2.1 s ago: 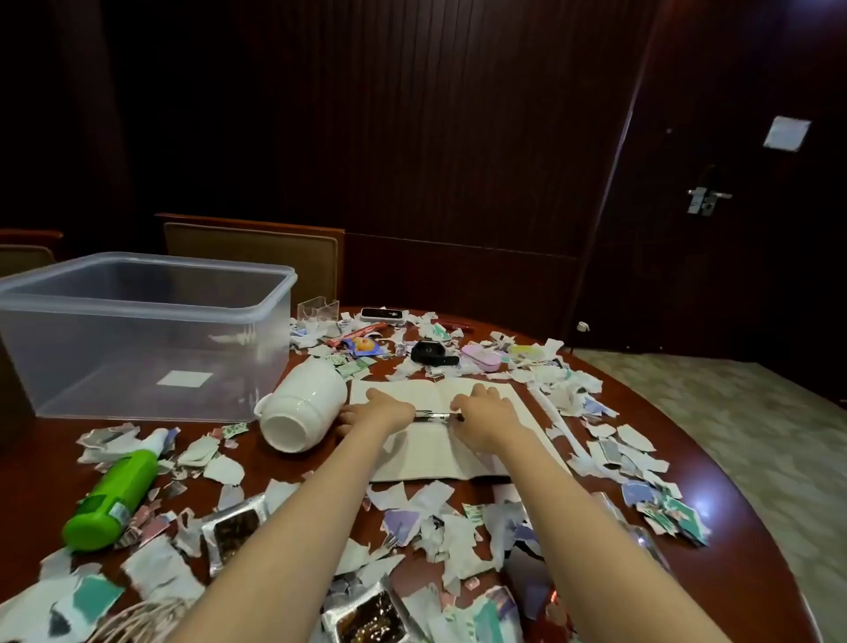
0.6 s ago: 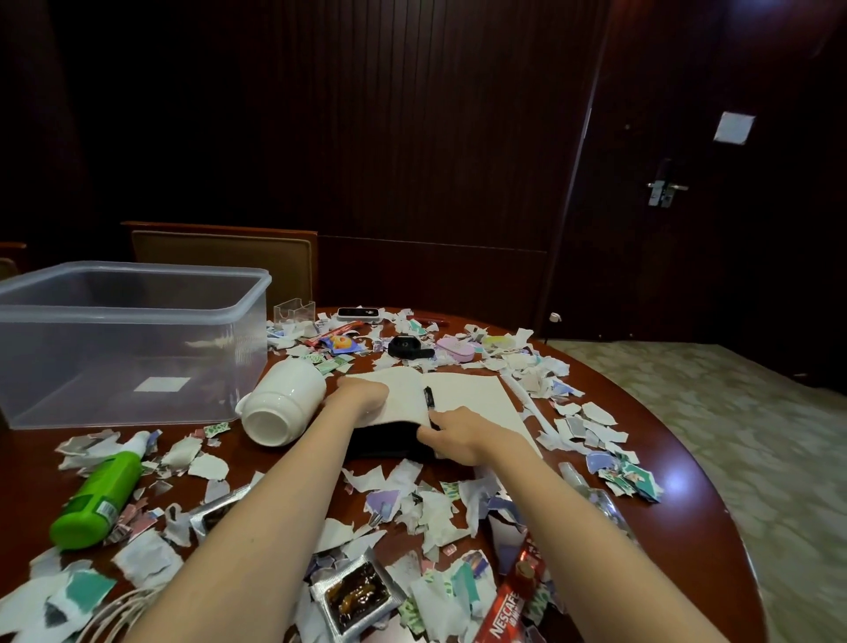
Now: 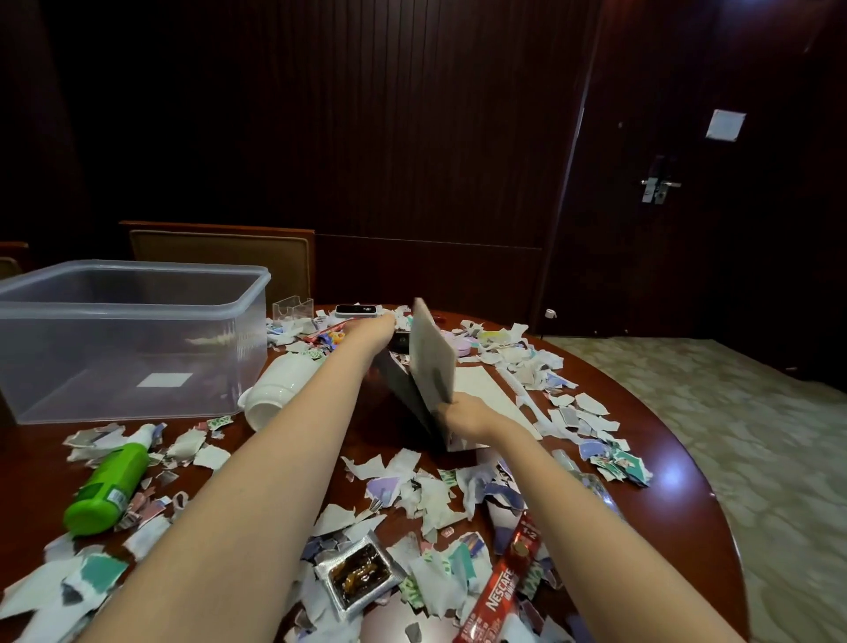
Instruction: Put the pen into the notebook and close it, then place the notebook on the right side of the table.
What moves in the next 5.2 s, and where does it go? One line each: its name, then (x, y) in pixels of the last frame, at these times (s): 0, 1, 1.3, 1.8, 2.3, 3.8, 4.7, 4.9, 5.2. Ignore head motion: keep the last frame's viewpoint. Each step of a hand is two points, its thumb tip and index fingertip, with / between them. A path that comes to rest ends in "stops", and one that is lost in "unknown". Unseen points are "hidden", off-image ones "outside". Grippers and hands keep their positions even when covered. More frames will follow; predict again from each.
black-covered notebook: (437, 382) (445, 347) (450, 333) (459, 350) (557, 375) (574, 381) (634, 413) (611, 412) (606, 410)
left hand: (390, 316)/(368, 332) (432, 359)/(417, 379) (437, 342)/(440, 353) (454, 353)/(440, 351) (525, 350)/(537, 355) (562, 406)/(540, 375) (622, 439)/(607, 416) (616, 445)/(596, 419) (618, 447)/(598, 416)
right hand: (438, 404)/(436, 407) (454, 349)/(447, 353) (449, 357)/(443, 343) (501, 364)/(523, 372) (583, 399)/(583, 404) (612, 363)/(594, 355) (678, 422)/(684, 427) (653, 426)/(664, 432) (658, 423)/(665, 429)

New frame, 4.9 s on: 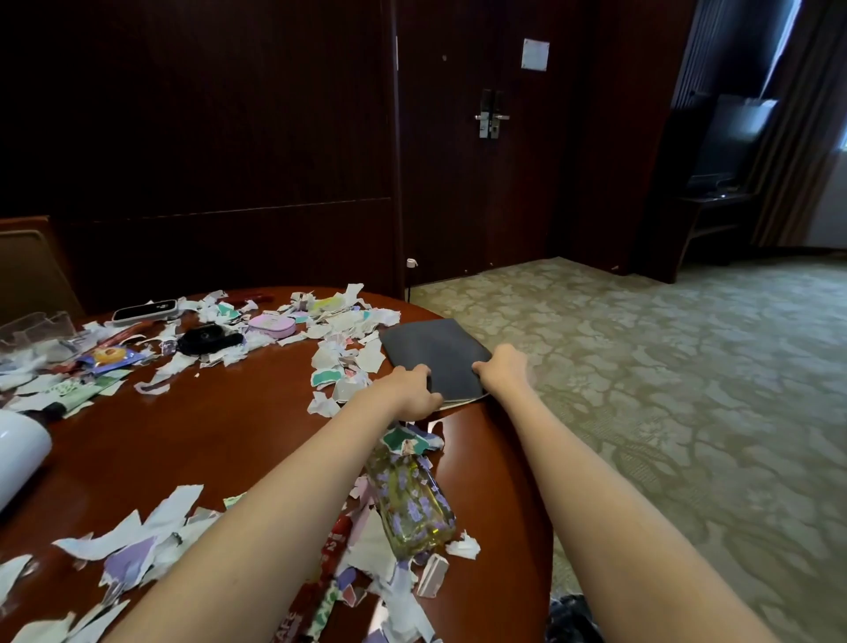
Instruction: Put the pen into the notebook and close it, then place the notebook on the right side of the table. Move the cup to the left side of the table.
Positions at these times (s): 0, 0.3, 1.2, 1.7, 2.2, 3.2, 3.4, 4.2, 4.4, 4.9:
white mug: (16, 453) (16, 453) (16, 453) (16, 453) (16, 453) (16, 451) outside outside outside outside
left hand: (439, 395)/(423, 372) (442, 396)/(425, 367) (332, 353)/(321, 328) (90, 373)/(94, 390) outside outside outside outside outside outside
right hand: (477, 362)/(491, 364) (481, 359)/(491, 361) (371, 308)/(389, 299) (170, 353)/(176, 353) (25, 419)/(62, 417) outside/(22, 445) outside/(6, 410) outside outside outside

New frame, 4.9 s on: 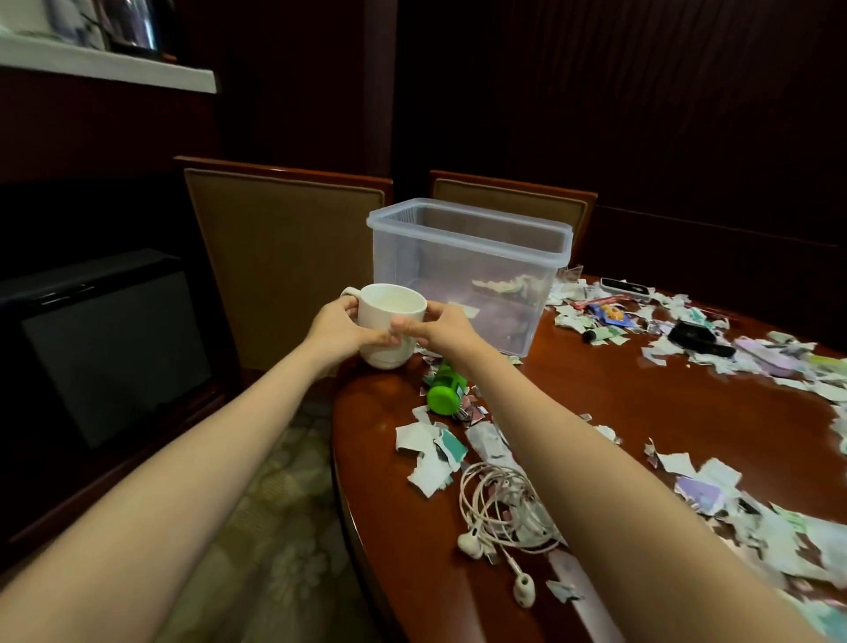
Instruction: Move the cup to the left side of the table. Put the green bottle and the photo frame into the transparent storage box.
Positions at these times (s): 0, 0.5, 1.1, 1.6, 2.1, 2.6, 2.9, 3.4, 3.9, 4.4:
green spray bottle: (446, 390) (446, 390) (446, 390) (446, 390) (451, 392) (460, 382) (462, 365) (513, 270) (498, 177) (450, 139)
small silver photo frame: (539, 444) (539, 444) (539, 444) (539, 444) (539, 444) (549, 445) (570, 414) (604, 276) (576, 191) (523, 169)
left hand: (397, 341)/(373, 302) (409, 343)/(374, 306) (420, 345)/(382, 313) (459, 349)/(450, 342) (483, 363)/(452, 343) (484, 384)/(455, 345) (497, 352)/(468, 334) (535, 250)/(527, 270) (514, 152)/(503, 171) (467, 129)/(459, 141)
right hand: (391, 324)/(405, 308) (400, 327)/(411, 310) (413, 327)/(427, 312) (503, 348)/(490, 333) (523, 427)/(542, 405) (524, 449)/(543, 424) (554, 426)/(553, 415) (589, 279)/(595, 271) (561, 206)/(574, 190) (520, 181)/(530, 169)

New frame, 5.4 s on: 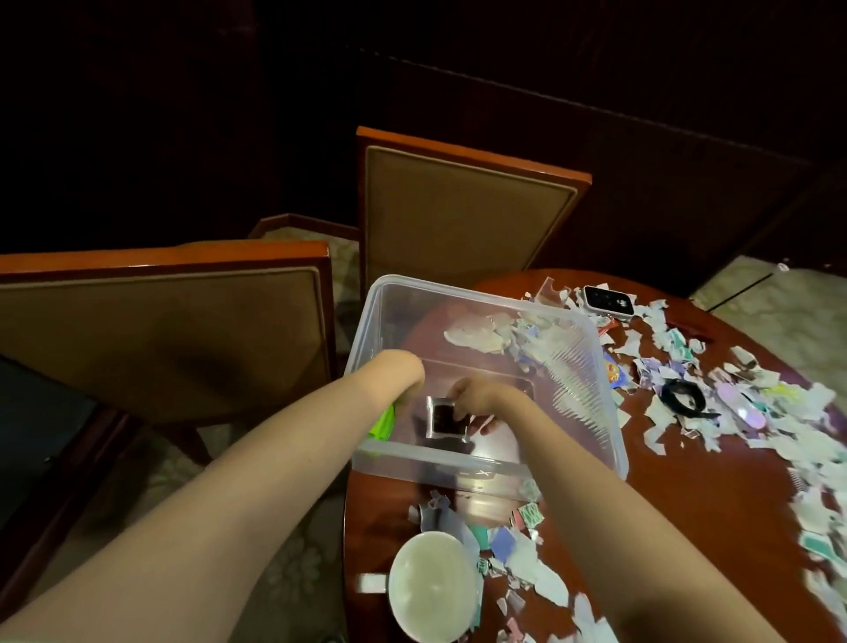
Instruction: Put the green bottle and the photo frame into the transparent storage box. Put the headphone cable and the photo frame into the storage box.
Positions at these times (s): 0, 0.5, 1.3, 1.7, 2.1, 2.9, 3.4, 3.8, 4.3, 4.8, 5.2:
small silver photo frame: (447, 418) (428, 428) (413, 450) (404, 462) stops
left hand: (402, 412)/(406, 366) (406, 424)/(399, 378) (398, 385)/(396, 363) (486, 361)/(496, 368) (639, 457)/(659, 463) outside outside outside outside outside (661, 614)/(678, 636)
right hand: (460, 414)/(450, 407) (448, 420)/(434, 411) (444, 433)/(434, 428) (558, 395)/(539, 392) (697, 521)/(672, 491) outside outside outside outside outside outside/(751, 642)

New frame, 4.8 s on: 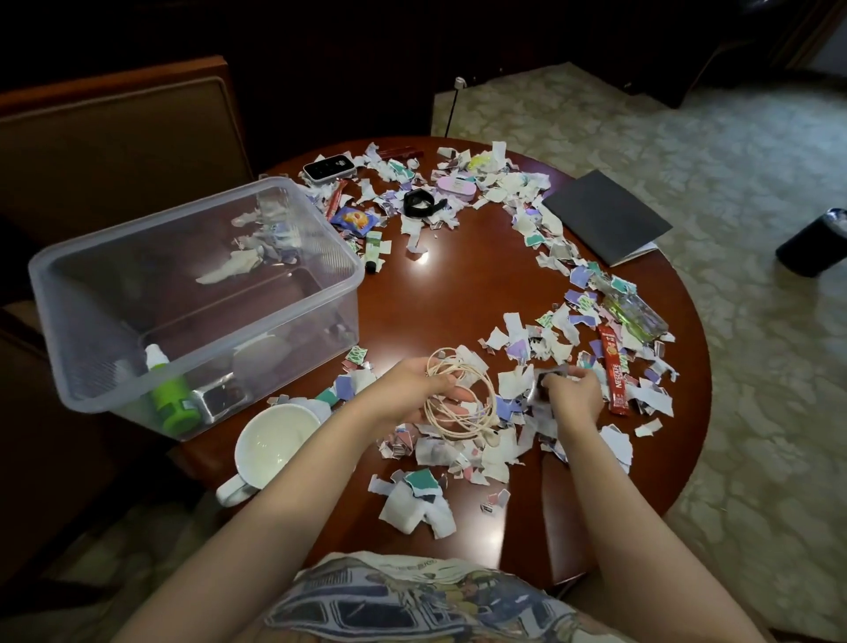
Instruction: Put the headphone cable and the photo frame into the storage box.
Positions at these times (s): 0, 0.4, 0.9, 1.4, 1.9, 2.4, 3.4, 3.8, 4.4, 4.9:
white coiled earphone cable: (459, 395) (411, 336) (226, 249) (135, 249) (149, 275) (166, 285) (189, 325) stops
small silver photo frame: (547, 386) (486, 325) (356, 265) (227, 320) (214, 373) (222, 392) stops
left hand: (455, 380)/(467, 380) (407, 322)/(414, 323) (207, 236)/(223, 224) (106, 234)/(110, 225) (128, 266)/(129, 253) (137, 285)/(146, 269) (139, 298)/(141, 305) (176, 262)/(189, 246) (392, 207)/(409, 195) (527, 295)/(547, 294)
right hand: (549, 378)/(561, 370) (489, 319)/(485, 304) (355, 256)/(348, 243) (238, 305)/(226, 298) (217, 360)/(228, 369) (219, 340)/(216, 338) (210, 315)/(202, 315) (236, 238)/(218, 239) (447, 272)/(441, 255) (577, 323)/(564, 321)

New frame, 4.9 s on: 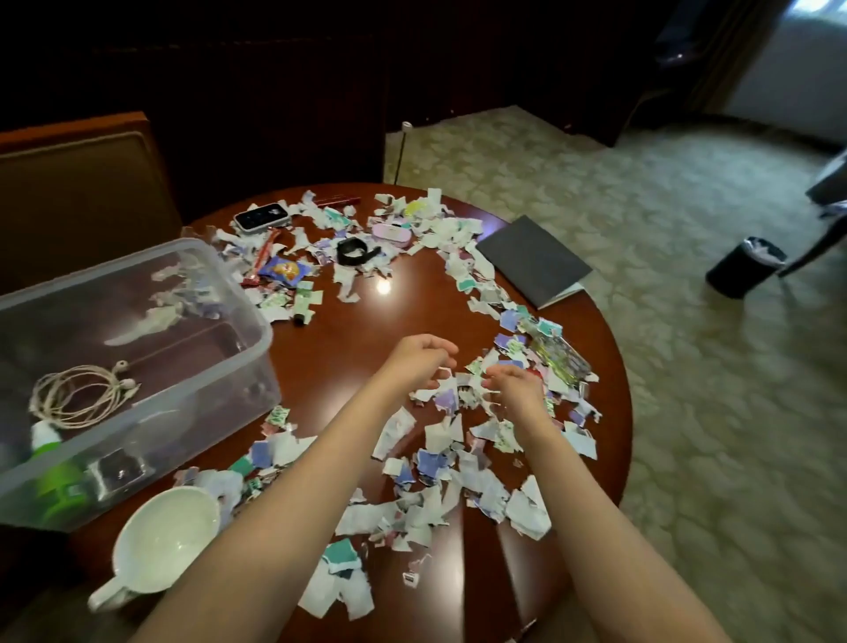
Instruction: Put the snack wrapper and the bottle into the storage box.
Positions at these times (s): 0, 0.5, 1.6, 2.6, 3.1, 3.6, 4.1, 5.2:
red Nescafe sachet: (536, 375) (539, 413) (493, 366) (447, 326) (263, 268) (80, 331) (42, 395) (49, 403)
clear bottle of yellow liquid: (559, 355) (559, 355) (547, 350) (514, 336) (386, 297) (224, 299) (146, 348) (141, 406)
left hand: (440, 353)/(458, 352) (479, 373)/(496, 373) (487, 378)/(496, 375) (448, 342)/(456, 337) (267, 296)/(275, 283) (82, 356)/(95, 332) (44, 415)/(62, 407) (50, 412)/(70, 411)
right hand: (495, 375)/(482, 373) (529, 406)/(548, 394) (546, 370)/(564, 342) (510, 326)/(497, 327) (361, 293)/(364, 289) (182, 284)/(184, 294) (97, 351)/(112, 347) (128, 436)/(168, 435)

